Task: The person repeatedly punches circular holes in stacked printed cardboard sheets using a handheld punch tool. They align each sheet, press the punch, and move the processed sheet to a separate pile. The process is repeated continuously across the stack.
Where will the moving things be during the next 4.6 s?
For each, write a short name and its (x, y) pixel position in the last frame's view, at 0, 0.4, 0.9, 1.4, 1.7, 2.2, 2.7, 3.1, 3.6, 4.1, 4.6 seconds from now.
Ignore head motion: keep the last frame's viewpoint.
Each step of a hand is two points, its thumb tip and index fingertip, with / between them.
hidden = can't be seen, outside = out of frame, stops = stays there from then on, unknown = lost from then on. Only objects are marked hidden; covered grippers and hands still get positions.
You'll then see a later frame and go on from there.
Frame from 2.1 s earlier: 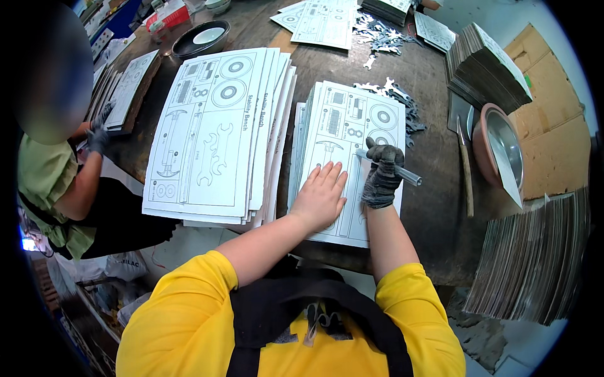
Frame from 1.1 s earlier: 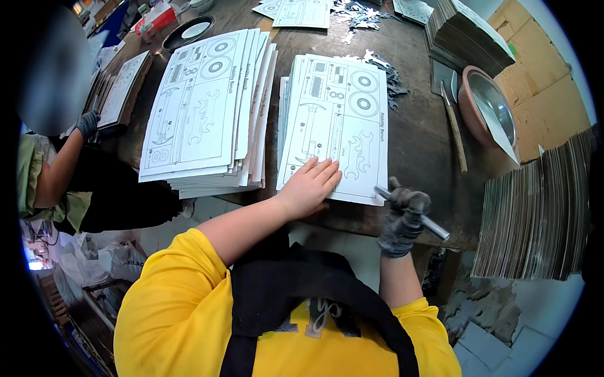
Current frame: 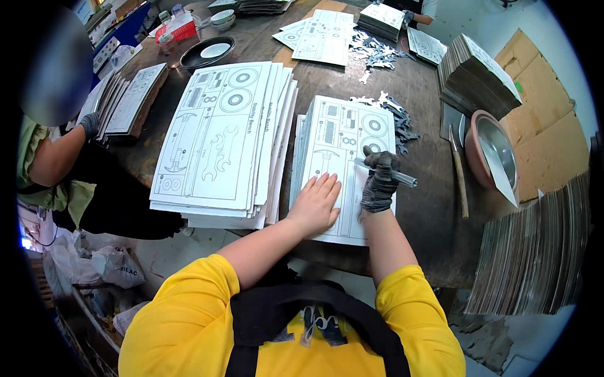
metal punch rod: (387, 172) (375, 181) (377, 264) (442, 269) (430, 254) (385, 170) (373, 192) (373, 267) (438, 266) (413, 227) (379, 170)
printed white cardboard sheet: (346, 165) (346, 165) (346, 165) (350, 162) (225, 110) (207, 130) (207, 130) (207, 130) (207, 130) hidden hidden
printed white cardboard sheet: hidden hidden hidden (348, 165) (348, 165) (348, 165) (348, 165) (348, 165) (349, 165) (206, 129) (208, 130)
left hand: (336, 209)/(338, 184) (335, 209)/(337, 183) (335, 207)/(338, 181) (327, 209)/(351, 191) (188, 191)/(206, 169) (336, 207)/(340, 184) (335, 206)/(337, 183) (336, 208)/(339, 183) (344, 219)/(360, 201) (195, 197)/(208, 182) (338, 212)/(338, 185)
right hand: (386, 155)/(377, 165) (362, 166)/(359, 169) (373, 246)/(362, 254) (454, 257)/(439, 263) (439, 239)/(428, 249) (385, 153)/(375, 162) (356, 175)/(355, 174) (366, 247)/(356, 248) (449, 255)/(435, 259) (420, 211)/(408, 218) (371, 154)/(366, 158)

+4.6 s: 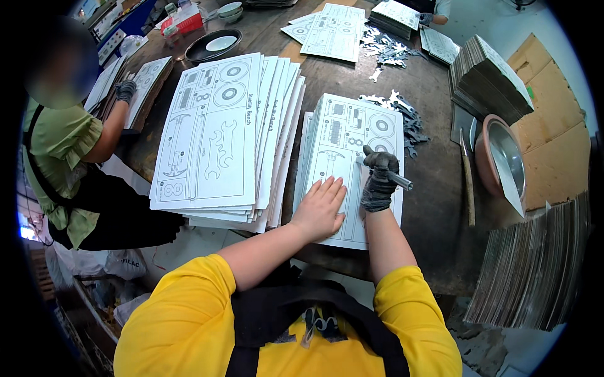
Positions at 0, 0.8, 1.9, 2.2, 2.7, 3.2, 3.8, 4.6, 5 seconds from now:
metal punch rod: (386, 173) (359, 282) (428, 246) (393, 185) (376, 190) (387, 272) (450, 273) (395, 189) (382, 176)
printed white cardboard sheet: (355, 166) (355, 166) (205, 128) (206, 129) (206, 129) (206, 129) (206, 129) hidden hidden
printed white cardboard sheet: hidden hidden (352, 167) (352, 167) (352, 167) (352, 167) (355, 164) (212, 128) (212, 128)
left hand: (341, 214)/(342, 187) (337, 208)/(341, 183) (178, 199)/(193, 183) (331, 218)/(341, 196) (336, 211)/(339, 186) (342, 226)/(345, 194) (331, 217)/(355, 197) (335, 227)/(339, 199) (340, 224)/(339, 194)
right hand: (378, 156)/(373, 160) (345, 259)/(344, 262) (440, 229)/(423, 237) (396, 168)/(385, 178) (362, 172)/(361, 171) (389, 256)/(376, 262) (463, 263)/(446, 266) (398, 171)/(387, 179) (372, 154)/(366, 160)

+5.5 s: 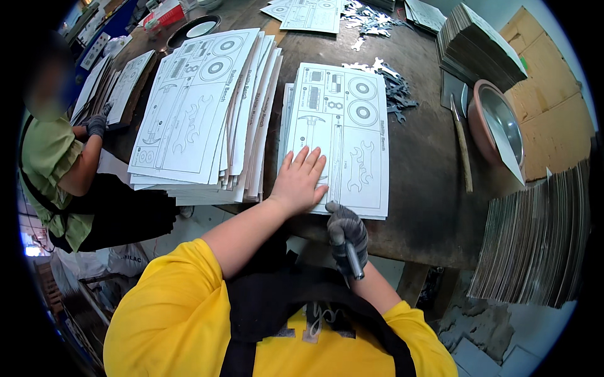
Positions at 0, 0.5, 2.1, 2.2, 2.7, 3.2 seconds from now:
metal punch rod: (349, 250) (424, 241) (349, 257) (348, 256) (441, 249) (410, 197)
printed white cardboard sheet: (338, 135) (339, 145) (188, 103) (188, 103) (188, 103) hidden
printed white cardboard sheet: hidden hidden (338, 137) (338, 137) (336, 135) (190, 103)
left hand: (323, 186)/(321, 157) (325, 213)/(341, 195) (324, 183)/(326, 156) (325, 184)/(326, 156) (305, 185)/(331, 163) (165, 170)/(181, 150)
right hand: (331, 222)/(328, 222) (435, 225)/(419, 231) (331, 235)/(330, 218) (334, 233)/(332, 218) (454, 237)/(437, 237) (418, 180)/(404, 185)

